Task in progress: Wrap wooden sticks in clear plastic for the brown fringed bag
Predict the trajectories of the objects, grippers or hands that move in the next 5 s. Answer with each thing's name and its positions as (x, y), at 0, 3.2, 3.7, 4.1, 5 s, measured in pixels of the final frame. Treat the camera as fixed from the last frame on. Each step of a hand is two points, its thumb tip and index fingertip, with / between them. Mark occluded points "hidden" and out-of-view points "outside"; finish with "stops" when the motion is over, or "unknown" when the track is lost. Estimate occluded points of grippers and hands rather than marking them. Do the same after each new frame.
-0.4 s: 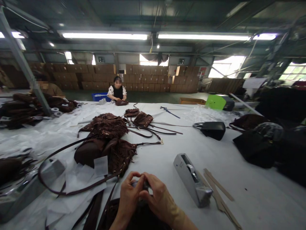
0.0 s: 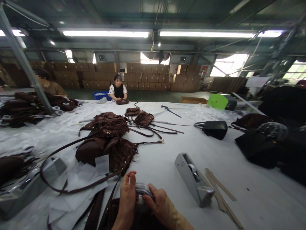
coiled strap in clear plastic: (142, 196) (136, 206) (139, 204) (140, 205) (146, 206)
flat tan stick: hidden (223, 186) (149, 220) (149, 225) (139, 199)
left hand: (134, 172)/(136, 173) (130, 192)/(131, 207) (137, 193)/(136, 205) (142, 201)/(142, 206) (144, 208)/(145, 207)
right hand: (144, 194)/(147, 196) (221, 188)/(223, 186) (152, 214)/(148, 223) (147, 208)/(141, 215) (144, 202)/(141, 217)

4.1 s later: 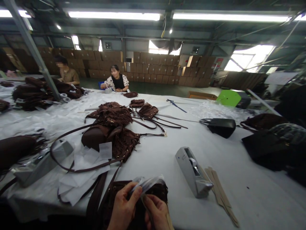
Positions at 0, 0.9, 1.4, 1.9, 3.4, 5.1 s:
coiled strap in clear plastic: (139, 189) (145, 191) (142, 190) (138, 189) (139, 199) (140, 205)
flat tan stick: (147, 207) (139, 184) (139, 184) (138, 190) (136, 183) (136, 188)
left hand: (142, 186)/(142, 190) (143, 192)/(144, 191) (140, 187)/(141, 182) (136, 182)/(139, 189) (143, 197)/(144, 203) (138, 188)/(136, 201)
right hand: (146, 192)/(140, 198) (143, 187)/(140, 199) (142, 191)/(140, 199) (142, 196)/(140, 196) (143, 192)/(139, 194) (138, 203)/(135, 200)

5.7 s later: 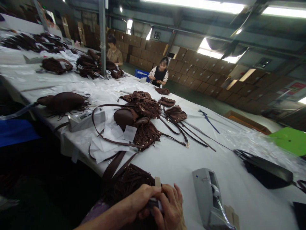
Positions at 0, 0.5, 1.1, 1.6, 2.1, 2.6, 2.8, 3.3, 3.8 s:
coiled strap in clear plastic: (155, 204) (161, 200) (160, 196) (158, 203) (158, 204) (158, 201) (157, 199) (157, 205) (157, 210)
left hand: (161, 188)/(160, 203) (164, 201)/(165, 202) (163, 195)/(158, 204) (162, 191)/(159, 199) (157, 188)/(158, 199) (161, 187)/(157, 196) (160, 187)/(156, 195) (160, 188)/(157, 194) (158, 194)/(156, 201)
right hand: (156, 202)/(154, 193) (162, 199)/(169, 175) (163, 192)/(159, 195) (169, 207)/(162, 195) (163, 199)/(159, 188) (162, 198)/(160, 185) (162, 197)/(159, 185) (161, 194)/(158, 187) (171, 201)/(172, 184)

